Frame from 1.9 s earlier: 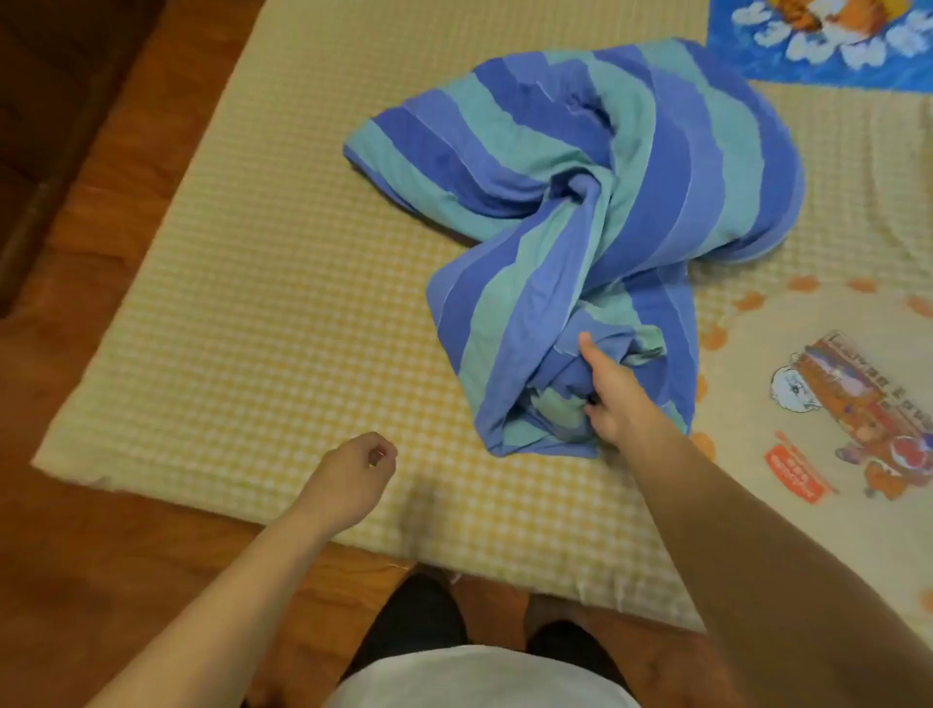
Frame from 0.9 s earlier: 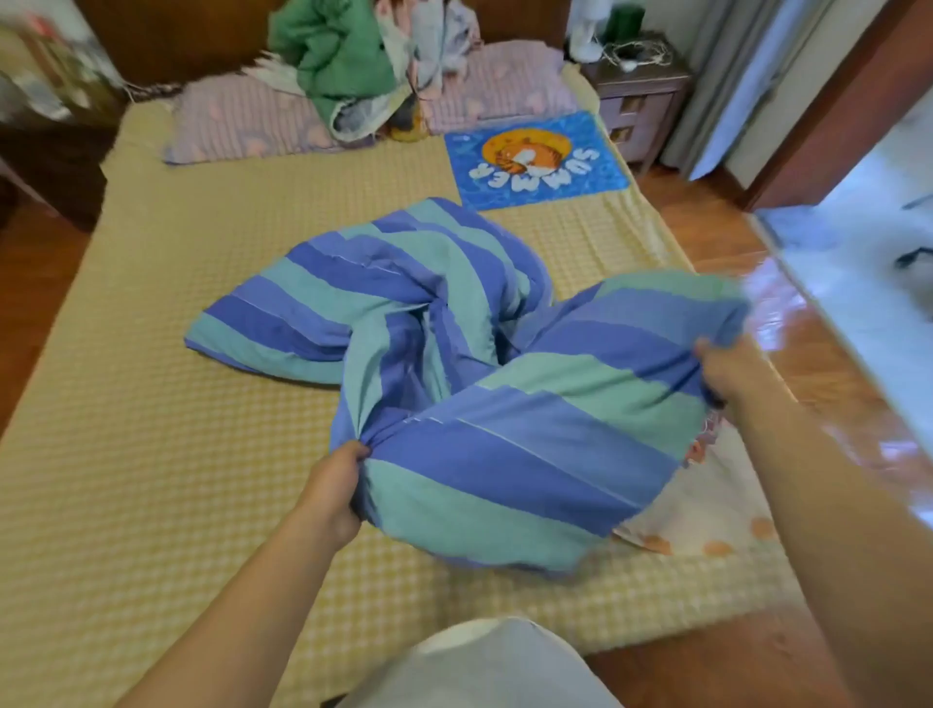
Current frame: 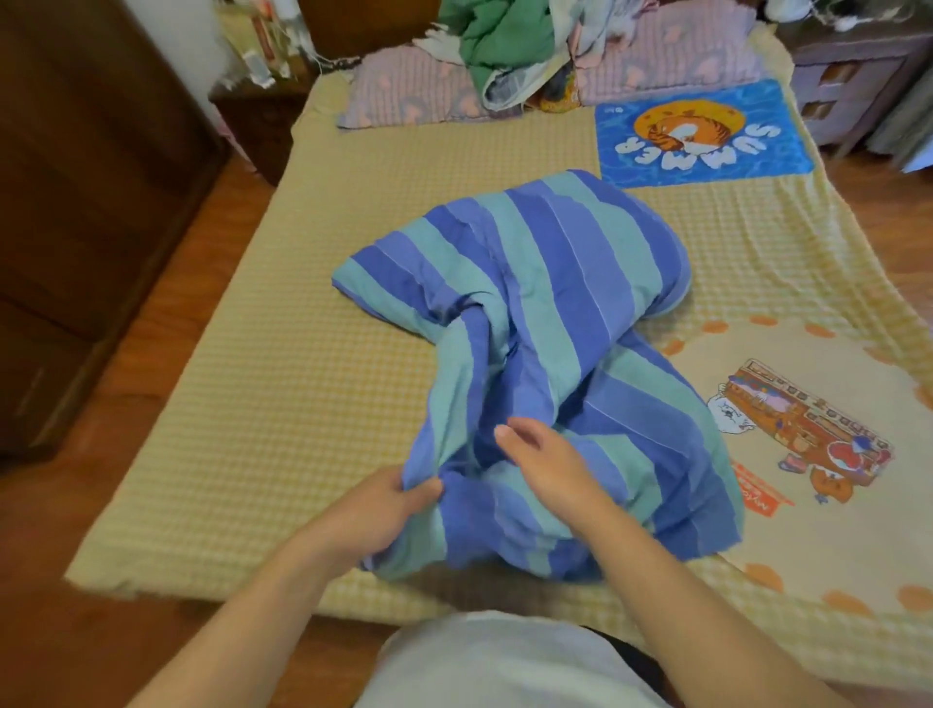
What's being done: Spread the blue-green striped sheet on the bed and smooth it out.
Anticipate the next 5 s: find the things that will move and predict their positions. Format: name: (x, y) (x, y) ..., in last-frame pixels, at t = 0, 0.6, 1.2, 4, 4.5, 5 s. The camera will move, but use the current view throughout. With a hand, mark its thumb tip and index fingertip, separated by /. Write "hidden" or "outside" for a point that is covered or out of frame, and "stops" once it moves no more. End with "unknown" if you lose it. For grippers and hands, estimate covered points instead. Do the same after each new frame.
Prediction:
blue-green striped sheet: (539, 365) (476, 387) (607, 349) (636, 406) (529, 425) (367, 418)
left hand: (444, 480)/(452, 488) (463, 392)/(405, 327) (478, 349)/(474, 299) (732, 611)/(673, 415) (412, 382)/(434, 342) (185, 412)/(155, 379)
right hand: (496, 434)/(500, 433) (686, 442)/(618, 391) (915, 253)/(898, 124) unknown

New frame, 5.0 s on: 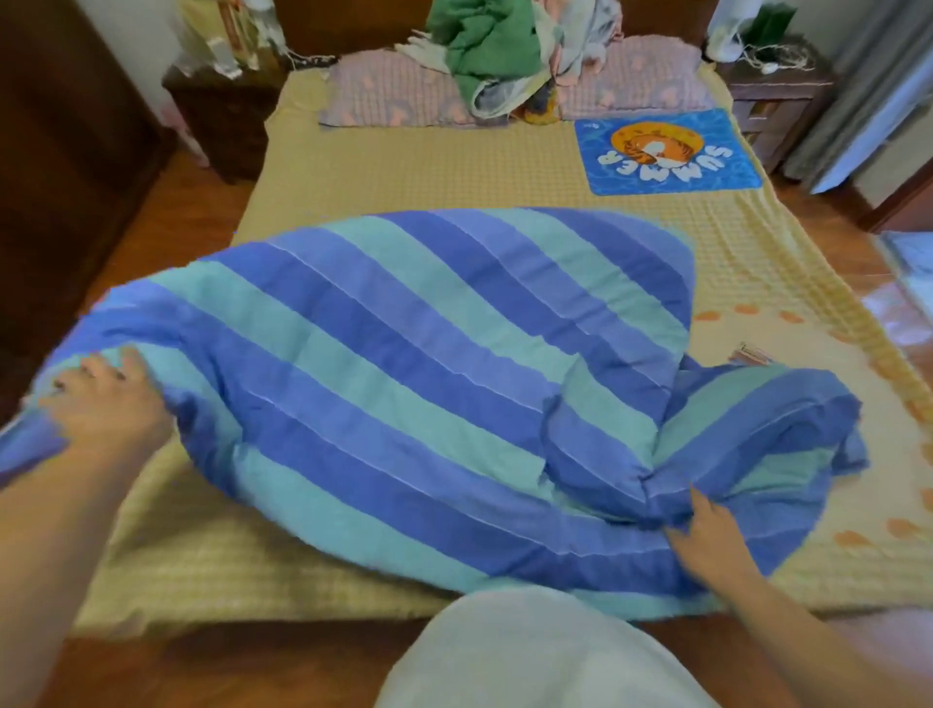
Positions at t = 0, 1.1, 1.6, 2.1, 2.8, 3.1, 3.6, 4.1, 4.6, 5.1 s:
blue-green striped sheet: (452, 401) (557, 379) (554, 412) (498, 442) (505, 433) (520, 423) (507, 441) (585, 430) (542, 439) (589, 455)
left hand: (235, 409)/(198, 375) (676, 346)/(671, 300) (516, 308)/(520, 284) (420, 540)/(416, 529) (529, 390)/(488, 334) (602, 456)/(559, 430) (578, 528)/(568, 497) (553, 430)/(555, 357) (582, 501)/(564, 467) (654, 508)/(674, 462)
right hand: (670, 543)/(693, 500) (752, 383)/(762, 366) (776, 421)/(784, 406) (671, 413)/(678, 425) (671, 357)/(659, 351) (834, 517)/(808, 519) (692, 400)/(722, 389) (874, 525)/(895, 524) (895, 554)/(866, 579) outside

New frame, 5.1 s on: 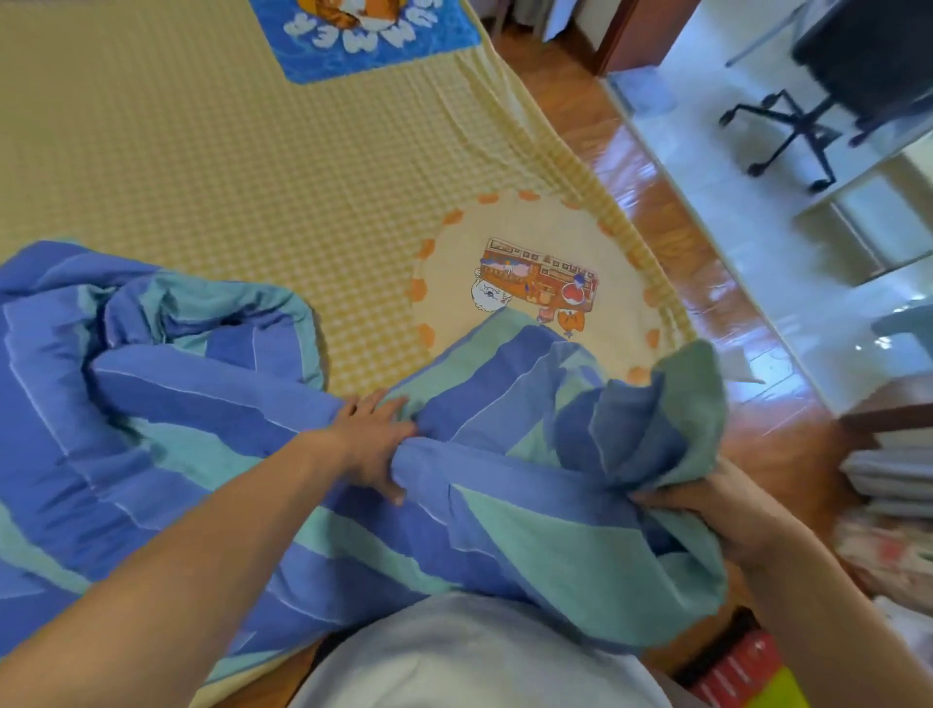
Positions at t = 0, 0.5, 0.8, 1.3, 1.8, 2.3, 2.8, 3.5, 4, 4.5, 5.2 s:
blue-green striped sheet: (313, 467) (354, 402) (362, 52) (383, 268) (369, 280) (315, 258) (375, 293) (419, 246) (452, 354) (352, 320) (352, 320)
left hand: (396, 499)/(418, 425) (230, 284)/(208, 283) outside (428, 424)/(405, 398) (535, 447)/(469, 383) (387, 306)/(398, 310) (396, 434)/(392, 399) (94, 451)/(57, 435) (474, 579)/(463, 571) (586, 413)/(583, 417) (707, 284)/(688, 283)
right hand: (634, 508)/(615, 468) (656, 259)/(656, 269) outside (621, 367)/(621, 375) (509, 303)/(513, 300) (473, 366)/(460, 403) (697, 265)/(709, 256) (673, 241)/(701, 229) (733, 358)/(730, 364) (774, 348)/(776, 351) (800, 227)/(799, 229)

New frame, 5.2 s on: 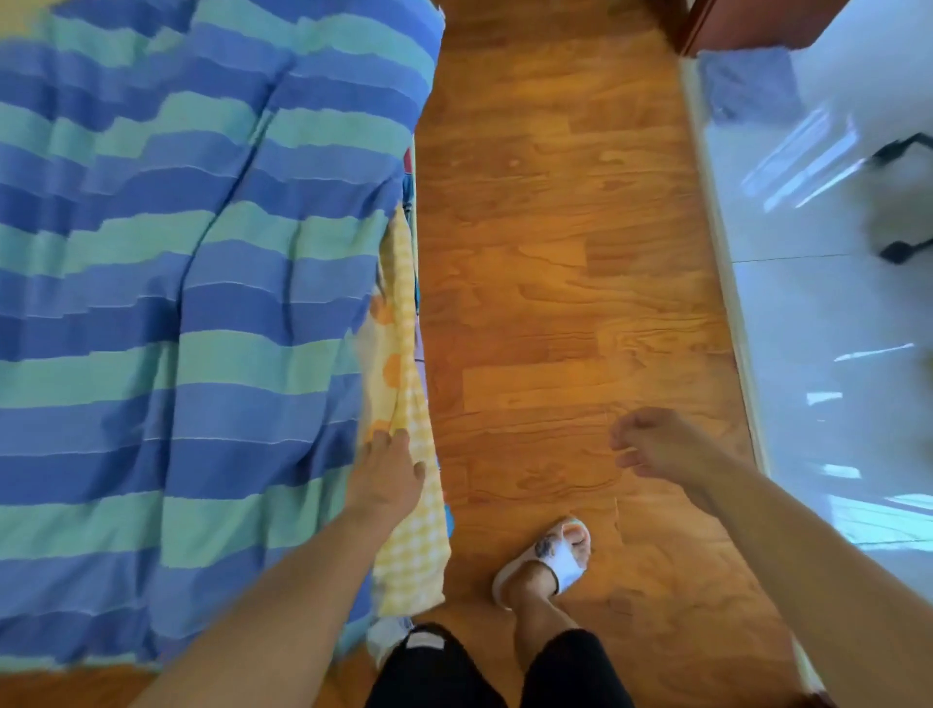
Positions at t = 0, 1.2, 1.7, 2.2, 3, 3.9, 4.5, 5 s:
blue-green striped sheet: (182, 307) (233, 124) (140, 7) (231, 380) (231, 380) (194, 410) (231, 425) (218, 377)
left hand: (419, 459)/(405, 443) (385, 183)/(343, 189) (230, 108)/(213, 129) (404, 201)/(414, 202) (467, 316)/(463, 307) (429, 605)/(432, 615) (372, 655)/(392, 665) (412, 307)/(367, 316)
right hand: (619, 432)/(611, 435) (397, 31)/(387, 49) outside (392, 64)/(386, 68) (374, 123)/(365, 127) (331, 314)/(318, 328) (373, 281)/(326, 286) (300, 154)/(252, 159)

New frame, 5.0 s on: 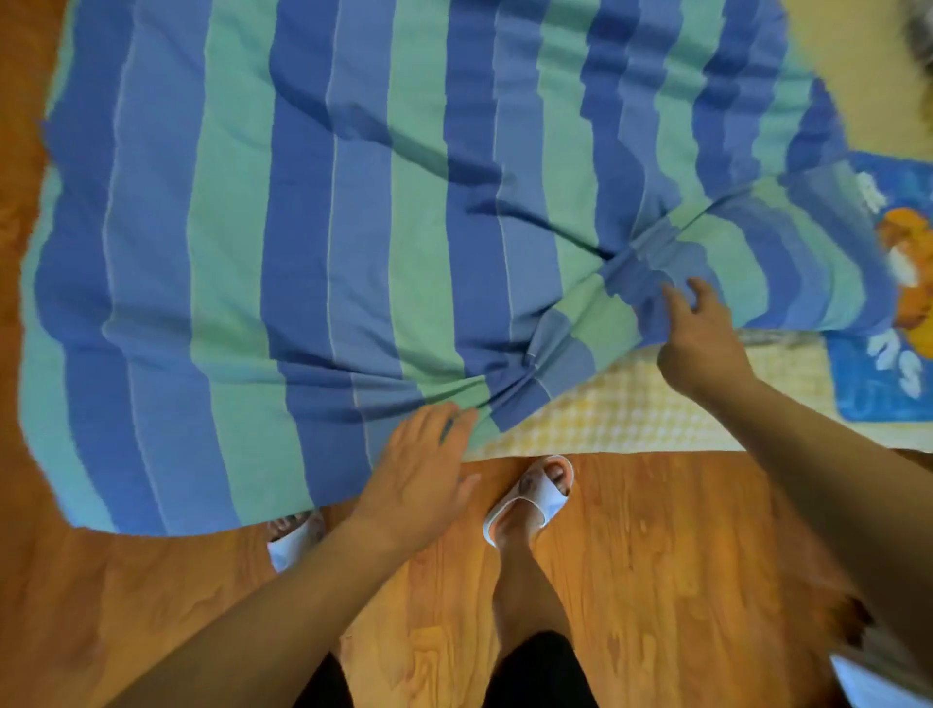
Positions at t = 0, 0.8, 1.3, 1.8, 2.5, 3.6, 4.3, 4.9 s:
blue-green striped sheet: (408, 226) (589, 230) (659, 251) (778, 200) (647, 225) (601, 231) (414, 258) (404, 225)
left hand: (476, 479)/(469, 415) (542, 449)/(543, 426) (547, 465)/(537, 448) (674, 429)/(699, 447) (656, 423)/(634, 427) (510, 466)/(478, 436) (118, 505)/(113, 519) (70, 507)/(66, 524)
right hand: (675, 345)/(671, 287) (841, 457)/(837, 427) (879, 386)/(900, 369) outside (905, 361)/(908, 368) (687, 389)/(682, 369) (382, 505)/(383, 505) (323, 531)/(324, 537)

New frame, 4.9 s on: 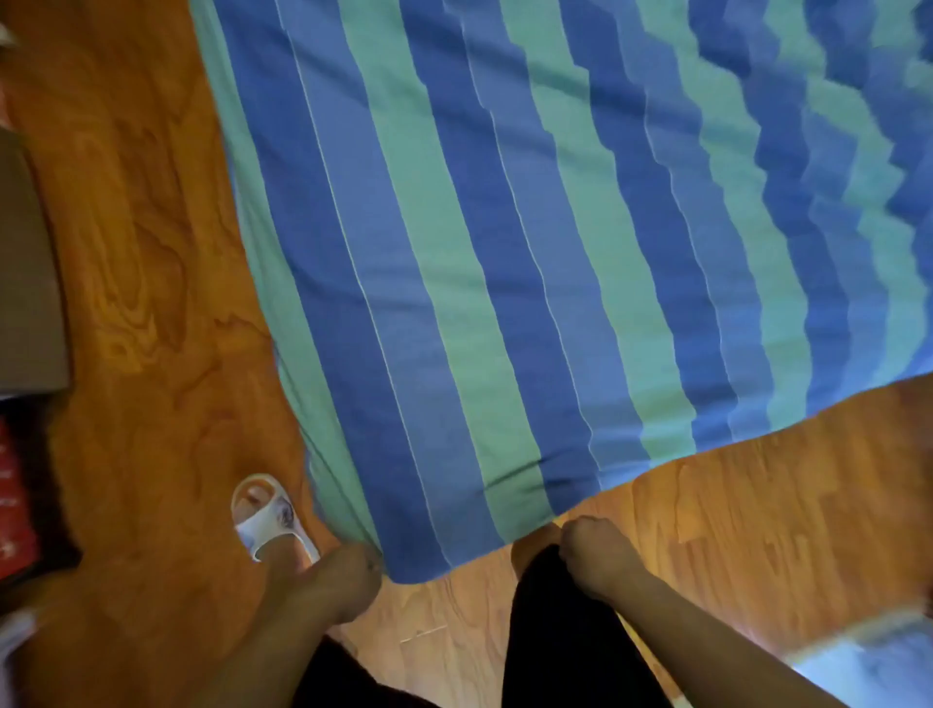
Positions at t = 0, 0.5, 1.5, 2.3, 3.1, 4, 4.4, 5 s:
blue-green striped sheet: (554, 241) (510, 138) (554, 64) (554, 64) outside hidden hidden hidden
left hand: (368, 563)/(366, 575) outside/(9, 450) outside outside outside outside outside outside
right hand: (570, 537)/(566, 540) (296, 589)/(296, 596) outside outside outside outside unknown

